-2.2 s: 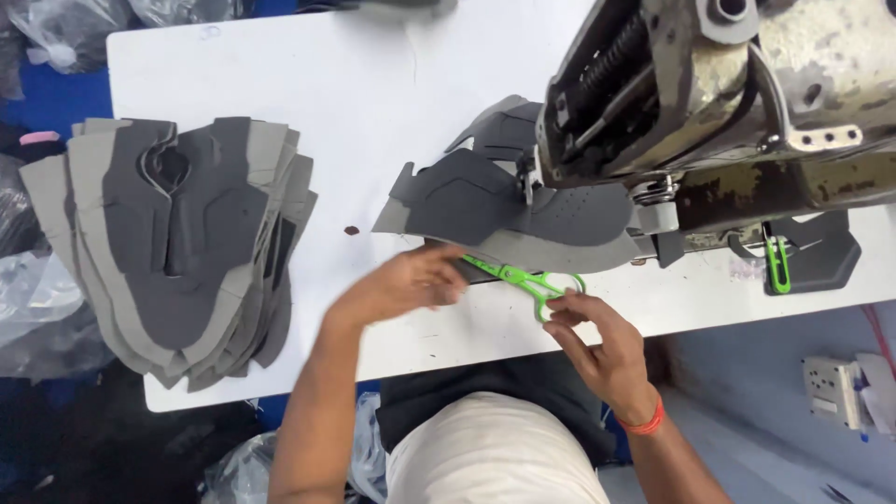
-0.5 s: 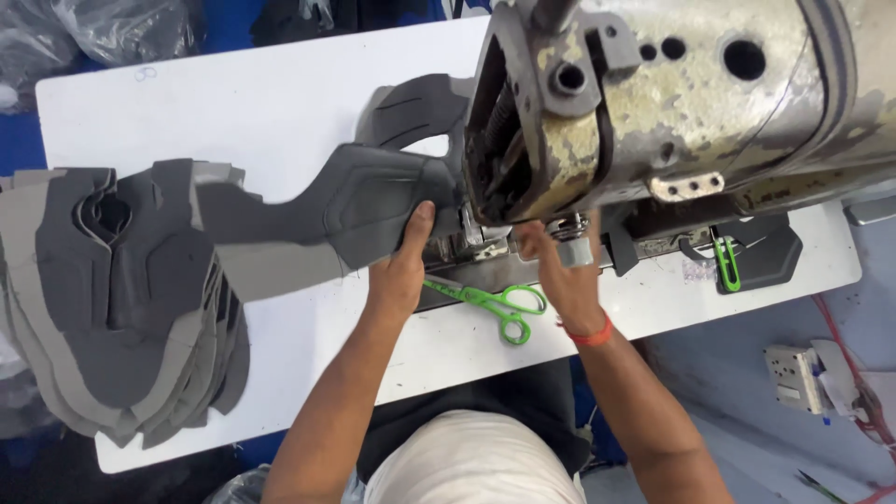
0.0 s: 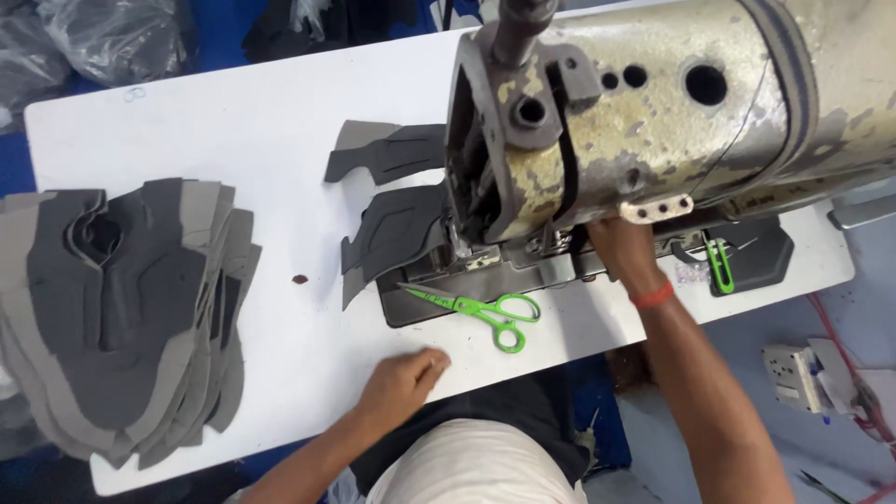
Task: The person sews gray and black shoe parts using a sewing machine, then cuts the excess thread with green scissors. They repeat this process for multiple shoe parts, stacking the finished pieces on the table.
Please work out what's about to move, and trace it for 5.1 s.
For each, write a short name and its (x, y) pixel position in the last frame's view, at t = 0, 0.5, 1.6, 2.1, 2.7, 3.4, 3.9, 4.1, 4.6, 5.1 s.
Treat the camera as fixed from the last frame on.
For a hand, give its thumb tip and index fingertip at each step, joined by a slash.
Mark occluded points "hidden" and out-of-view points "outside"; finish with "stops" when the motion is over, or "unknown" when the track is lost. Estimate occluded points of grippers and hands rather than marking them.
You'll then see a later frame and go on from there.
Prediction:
gray and black shoe upper: (105, 311) (105, 311) (105, 311) (108, 321) (346, 375) (491, 344) (485, 343) (484, 343) (481, 344) (493, 360)
small black fabric strip: hidden hidden (476, 284) (519, 283) (535, 315) (558, 359) (480, 404) (479, 408) (479, 415) (481, 433)
left hand: (442, 366)/(443, 361) (453, 384)/(445, 380) (201, 343)/(192, 339) (100, 347)/outside (256, 424)/(261, 438) (457, 378)/(463, 363) (452, 391)/(454, 372) (468, 402)/(459, 377) (469, 407)/(460, 374) (460, 421)/(453, 380)
right hand: (589, 215)/(592, 207) (515, 179)/(509, 151) (493, 324)/(496, 319) (538, 326)/(537, 311) (462, 453)/(446, 429) (573, 404)/(576, 386) (494, 416)/(488, 393) (493, 419)/(485, 393) (489, 419)/(488, 396) (516, 419)/(495, 409)

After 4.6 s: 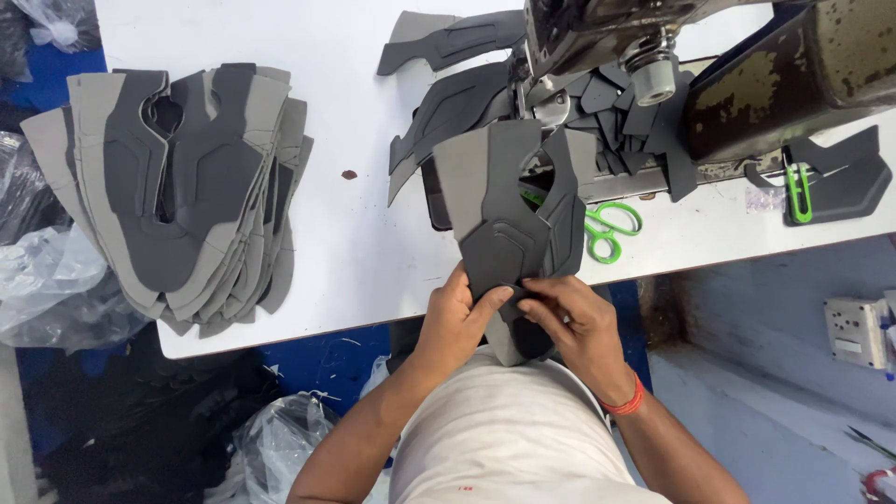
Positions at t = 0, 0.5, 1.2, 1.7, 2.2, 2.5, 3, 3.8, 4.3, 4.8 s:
gray and black shoe upper: (524, 235) (538, 250) (522, 252) (526, 251) (524, 252) (542, 238) stops
small black fabric strip: (515, 302) (517, 317) (511, 311) (509, 314) (525, 312) (537, 305) (543, 306) stops
left hand: (506, 291)/(499, 263) (497, 301)/(492, 266) (494, 294)/(482, 262) (498, 304)/(494, 281) (498, 301)/(495, 292) (503, 285)/(497, 271) (509, 286)/(503, 271) (513, 292)/(505, 278) stops
right hand: (526, 308)/(527, 285) (555, 307)/(534, 296) (530, 310)/(528, 272) (528, 316)/(530, 285) (624, 280)/(603, 238) (585, 293)/(603, 246) stops

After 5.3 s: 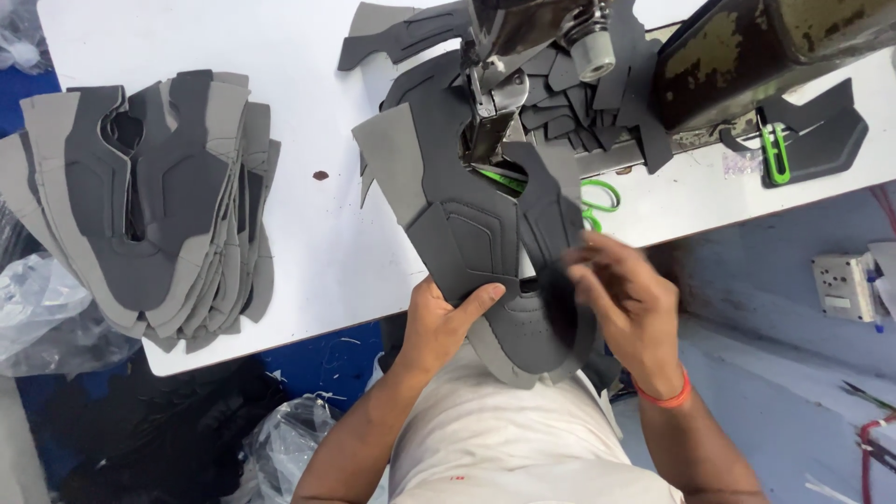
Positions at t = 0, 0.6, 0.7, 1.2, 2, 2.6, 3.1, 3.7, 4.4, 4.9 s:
gray and black shoe upper: (501, 238) (526, 244) (535, 242) (541, 232) (533, 234) (531, 220) (533, 194) (524, 170) (517, 142) (511, 125)
small black fabric strip: (554, 297) (527, 305) (533, 303) (539, 293) (527, 289) (528, 286) (533, 267) (526, 223) (503, 187) (502, 157)
left hand: (498, 290)/(494, 273) (526, 315)/(522, 297) (532, 313)/(528, 294) (540, 299)/(534, 280) (507, 233)/(499, 221) (487, 198)/(489, 215) (492, 175)/(495, 191) (480, 121)/(484, 140) (482, 106)/(437, 59) (474, 89)/(422, 41)
right hand: (577, 275)/(587, 234) (553, 307)/(553, 274) (559, 306)/(559, 273) (564, 293)/(569, 262) (555, 292)/(565, 252) (561, 287)/(571, 242) (565, 267)/(571, 221) (562, 217)/(569, 165) (543, 186)/(561, 122) (538, 149)/(554, 87)

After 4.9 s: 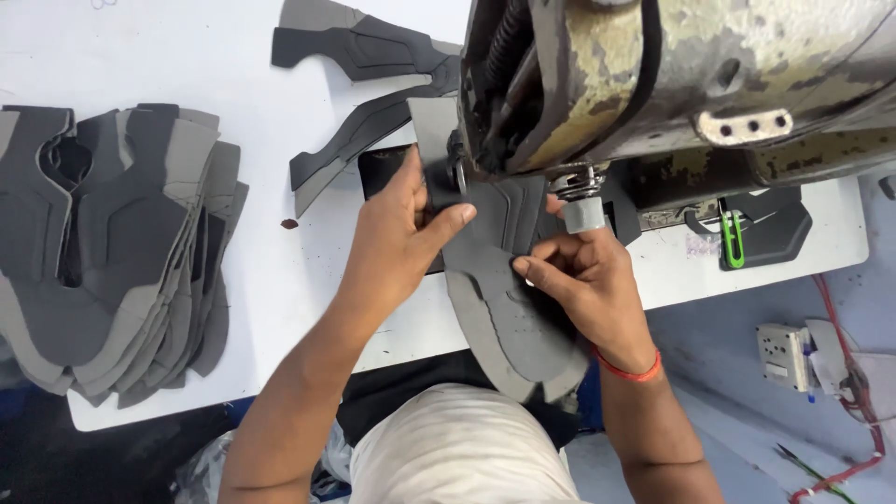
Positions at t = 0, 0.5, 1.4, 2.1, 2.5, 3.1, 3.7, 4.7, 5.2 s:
gray and black shoe upper: (501, 241) (503, 228) (453, 233) (449, 248) (450, 247) (434, 237) (461, 228) (476, 214) (464, 200)
small black fabric strip: (490, 266) (497, 246) (467, 225) (490, 230) (494, 230) (489, 243) (494, 242) (483, 221) hidden
left hand: (469, 210)/(418, 144) (467, 245)/(432, 184) (438, 190)/(452, 127) (454, 233)/(436, 153) (453, 232)/(436, 148) (446, 208)/(462, 129) (450, 184)/(454, 118) (447, 207)/(425, 159) (453, 204)/(415, 178)
right hand: (526, 265)/(545, 203) (522, 239)/(539, 193) (485, 234)/(501, 256) (514, 214)/(544, 187) (515, 215)/(532, 190) (513, 204)/(508, 204) (551, 288)/(465, 340) (546, 229)/(569, 190) (527, 218)/(569, 157)

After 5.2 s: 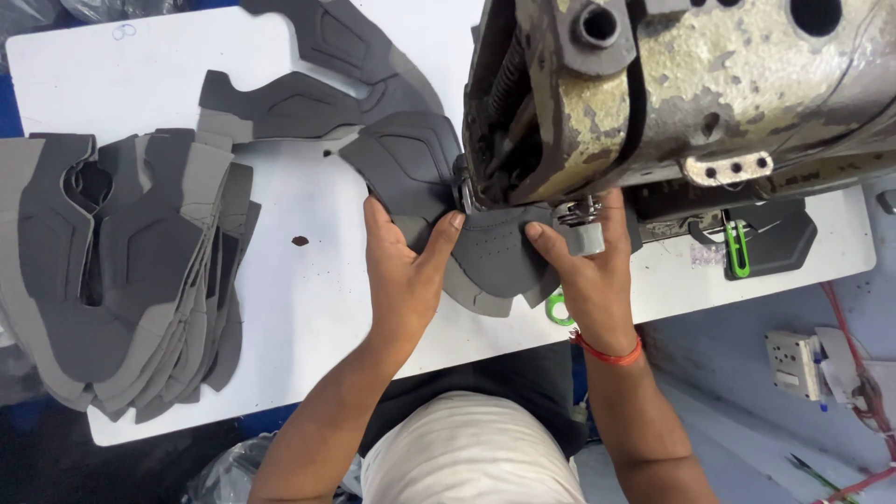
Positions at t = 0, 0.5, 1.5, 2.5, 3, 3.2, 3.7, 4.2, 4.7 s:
green scissors: (557, 304) (557, 304) (542, 320) (435, 333) (440, 322) (467, 314) (494, 287) (505, 290) (505, 290)
gray and black shoe upper: (350, 90) (350, 90) (350, 90) (350, 90) (350, 90) (277, 215) (384, 29) stops
gray and black shoe upper: (469, 210) (467, 208) (468, 209) (468, 220) (475, 213) (480, 200) (480, 200) (434, 214) (431, 215)
left hand: (459, 215)/(422, 192) (449, 218)/(412, 190) (381, 220)/(353, 214) (376, 315)/(320, 249) (373, 308)/(339, 247) (363, 282)/(334, 225) (346, 184)/(371, 211) (445, 223)/(453, 226) (445, 229)/(463, 244)
right hand: (532, 226)/(570, 166) (560, 225)/(577, 182) (548, 339)/(559, 328) (443, 396)/(483, 350) (455, 361)/(474, 341) (485, 348)/(502, 327) (523, 322)/(543, 288) (536, 258)/(551, 214) (531, 242)/(541, 237)

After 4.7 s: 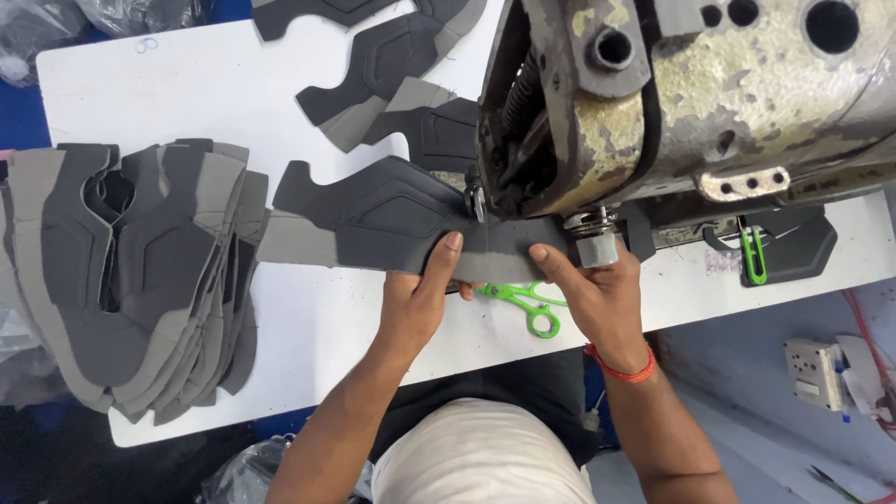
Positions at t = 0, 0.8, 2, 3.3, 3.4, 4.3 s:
gray and black shoe upper: (441, 224) (409, 180) (450, 154) stops
gray and black shoe upper: (109, 274) (109, 274) (109, 274) (168, 265) (168, 262) (133, 310)
small black fabric strip: hidden hidden (715, 209) (481, 278) (481, 276) (464, 306)
left hand: (456, 238)/(473, 253) (449, 191)/(465, 204) (475, 341)/(470, 338) (157, 301)/(95, 323) (156, 298)/(92, 327) (47, 348)/(61, 350)
right hand: (542, 250)/(551, 245) (580, 215)/(588, 189) (701, 212)/(718, 209) (510, 306)/(508, 293) (510, 304)/(509, 291) (494, 345)/(488, 336)

